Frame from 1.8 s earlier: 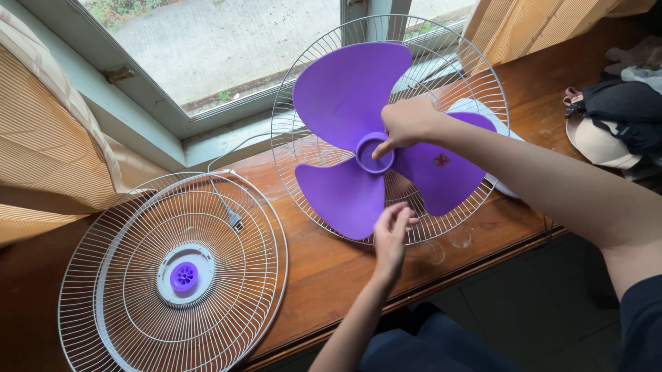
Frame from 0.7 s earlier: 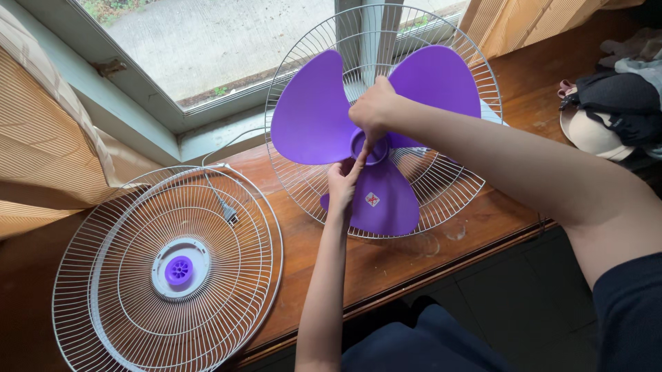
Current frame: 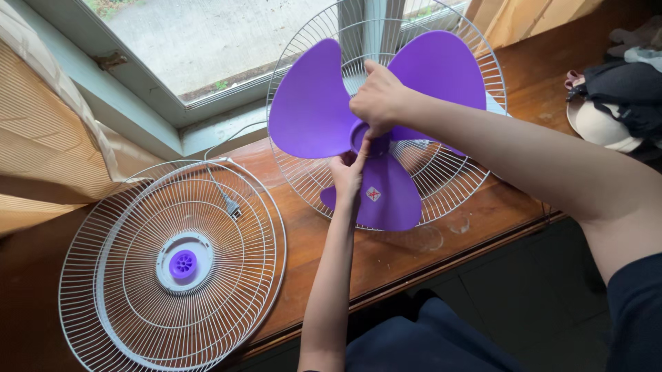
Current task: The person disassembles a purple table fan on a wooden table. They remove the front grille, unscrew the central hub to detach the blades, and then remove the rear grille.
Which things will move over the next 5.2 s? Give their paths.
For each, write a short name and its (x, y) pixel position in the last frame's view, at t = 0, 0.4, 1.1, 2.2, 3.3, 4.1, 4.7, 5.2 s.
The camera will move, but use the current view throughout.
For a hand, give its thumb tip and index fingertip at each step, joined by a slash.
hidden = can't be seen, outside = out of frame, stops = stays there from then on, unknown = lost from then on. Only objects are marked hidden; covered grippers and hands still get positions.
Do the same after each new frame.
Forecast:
left hand: (366, 143)/(361, 148) (363, 147)/(363, 152) (352, 142)/(336, 132) (349, 156)/(359, 157) (363, 182)/(352, 179) (353, 155)/(356, 155) (349, 145)/(348, 146) (350, 137)/(348, 139)
right hand: (374, 147)/(379, 118) (380, 129)/(386, 112) (400, 123)/(400, 120) (404, 146)/(414, 146) (411, 137)/(412, 129) (395, 154)/(406, 146) (389, 121)/(396, 111) (394, 125)/(402, 123)

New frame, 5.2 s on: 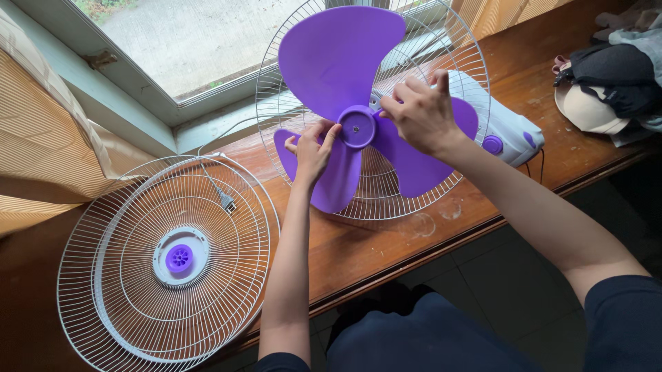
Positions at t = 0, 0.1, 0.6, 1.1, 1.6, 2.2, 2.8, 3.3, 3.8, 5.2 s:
left hand: (339, 126)/(338, 128) (338, 125)/(337, 128) (340, 171)/(330, 169) (355, 137)/(353, 143) (357, 131)/(353, 142) (348, 135)/(348, 135) (349, 136)/(346, 138) (351, 138)/(346, 139) (343, 141)/(337, 134) (344, 141)/(345, 147)
right hand: (381, 112)/(389, 110) (382, 112)/(391, 110) (388, 128)/(401, 133) (390, 155)/(391, 157) (361, 115)/(361, 82) (356, 137)/(376, 105) (356, 146)/(380, 103) (366, 141)/(390, 115) (361, 136)/(396, 116) (361, 138)/(369, 111)

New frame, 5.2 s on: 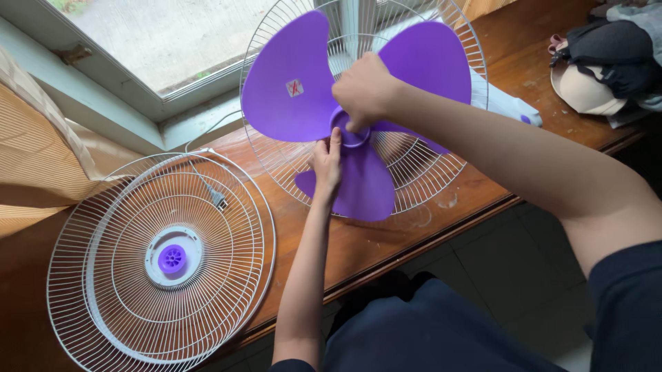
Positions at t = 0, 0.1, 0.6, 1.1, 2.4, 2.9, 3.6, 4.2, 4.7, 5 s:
purple three-blade fan propeller: (351, 126) (350, 125) (353, 123) (352, 126) (293, 149) (205, 180) (171, 248) (181, 257) stops
left hand: (335, 129)/(337, 135) (337, 130)/(337, 137) (329, 151)/(329, 127) (339, 132)/(333, 113) (230, 229)/(234, 204) (119, 278)/(133, 253) (158, 328)/(138, 313) (176, 288)/(155, 279) (302, 165)/(293, 148) (344, 131)/(333, 104)
right hand: (353, 125)/(360, 96) (352, 132)/(357, 100) (363, 134)/(377, 100) (361, 136)/(375, 104) (310, 151)/(313, 148) (240, 184)/(231, 179) (199, 247)/(200, 247) (221, 237)/(216, 227) (322, 185)/(314, 166) (394, 134)/(390, 107)

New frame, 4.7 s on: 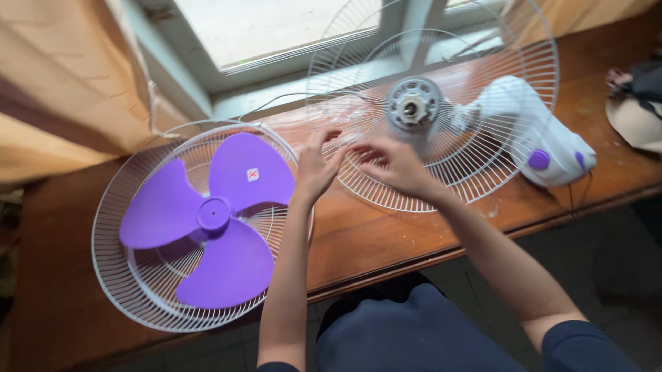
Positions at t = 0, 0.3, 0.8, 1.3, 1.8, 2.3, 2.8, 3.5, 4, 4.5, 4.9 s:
white plastic grille lock nut: (411, 109) (411, 109) (411, 112) (407, 115) (412, 118) (413, 121) (413, 121) (411, 123) (411, 124) (411, 125) (415, 129)
left hand: (344, 148)/(339, 131) (388, 124)/(382, 97) (402, 122)/(404, 88) (306, 98)/(307, 92) (329, 118)/(301, 99) (401, 142)/(386, 73) (400, 141)/(391, 73) (396, 140)/(390, 78) (398, 143)/(387, 87) stops
right hand: (362, 168)/(356, 150) (439, 131)/(439, 105) (425, 126)/(419, 91) (420, 128)/(406, 94) (428, 134)/(426, 95) (425, 134)/(433, 91) (409, 137)/(430, 100) (406, 134)/(425, 102) (404, 137)/(423, 103) (407, 135)/(420, 102) (406, 143)/(430, 107)

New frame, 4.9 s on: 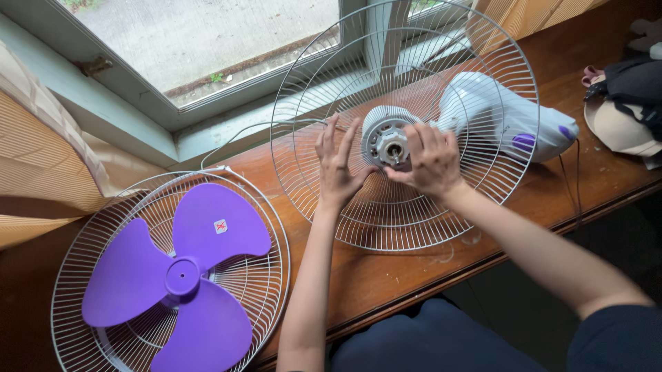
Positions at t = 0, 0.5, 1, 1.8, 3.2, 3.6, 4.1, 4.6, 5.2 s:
white wire rear grille on fan body: (401, 128) (398, 131) (400, 135) (396, 134) (395, 129) (394, 128) (390, 120) stops
white plastic grille lock nut: (394, 150) (391, 152) (393, 151) (394, 140) (394, 134) (394, 133) (391, 129) stops
left hand: (378, 168)/(355, 120) (295, 159)/(265, 144) (304, 160)/(288, 145) (306, 150)/(293, 138) (307, 151)/(293, 138) (307, 150)/(295, 137) stops
right hand: (386, 171)/(407, 133) (380, 174)/(411, 144) (379, 167)/(409, 146) (395, 170)/(420, 133) (380, 149)/(414, 133) (382, 146)/(414, 132) (371, 139)/(409, 118) (365, 117)/(393, 115) (369, 134)/(403, 128)

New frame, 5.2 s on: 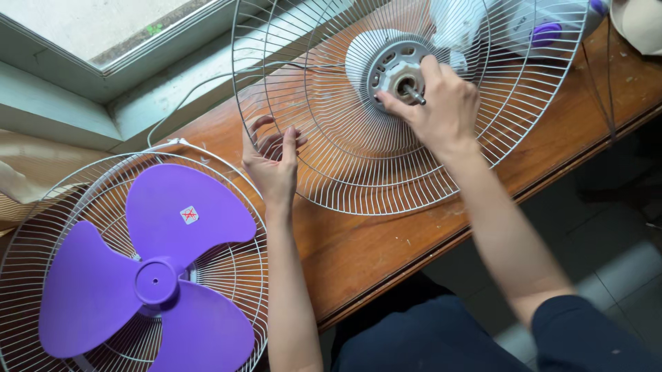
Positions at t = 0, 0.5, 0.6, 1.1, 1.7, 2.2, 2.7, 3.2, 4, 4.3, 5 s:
white wire rear grille on fan body: (404, 71) (406, 66) (407, 64) (407, 62) (401, 65) (398, 68) (399, 64) (393, 51) (408, 72) (404, 77) (397, 62)
white plastic grille lock nut: (405, 84) (408, 78) (408, 76) (407, 76) (403, 77) (403, 78) (405, 73) (403, 62) (412, 90) (418, 93) (418, 69)
left hand: (291, 127)/(274, 118) (296, 125)/(278, 116) (295, 125)/(276, 115) (295, 123)/(277, 115) (291, 124)/(272, 114) (287, 127)/(275, 121) (289, 128)/(279, 123) (288, 122)/(278, 119) (214, 112)/(233, 94) (396, 124)/(426, 61) (394, 90)/(399, 55)
right hand: (377, 96)/(423, 81) (388, 103)/(437, 76) (388, 101)/(439, 73) (388, 99)/(422, 45) (381, 101)/(421, 64) (381, 54)/(410, 60) (400, 53)/(408, 60) (396, 46)/(406, 49) (389, 97)/(417, 71) (394, 98)/(427, 59) (390, 90)/(439, 48)

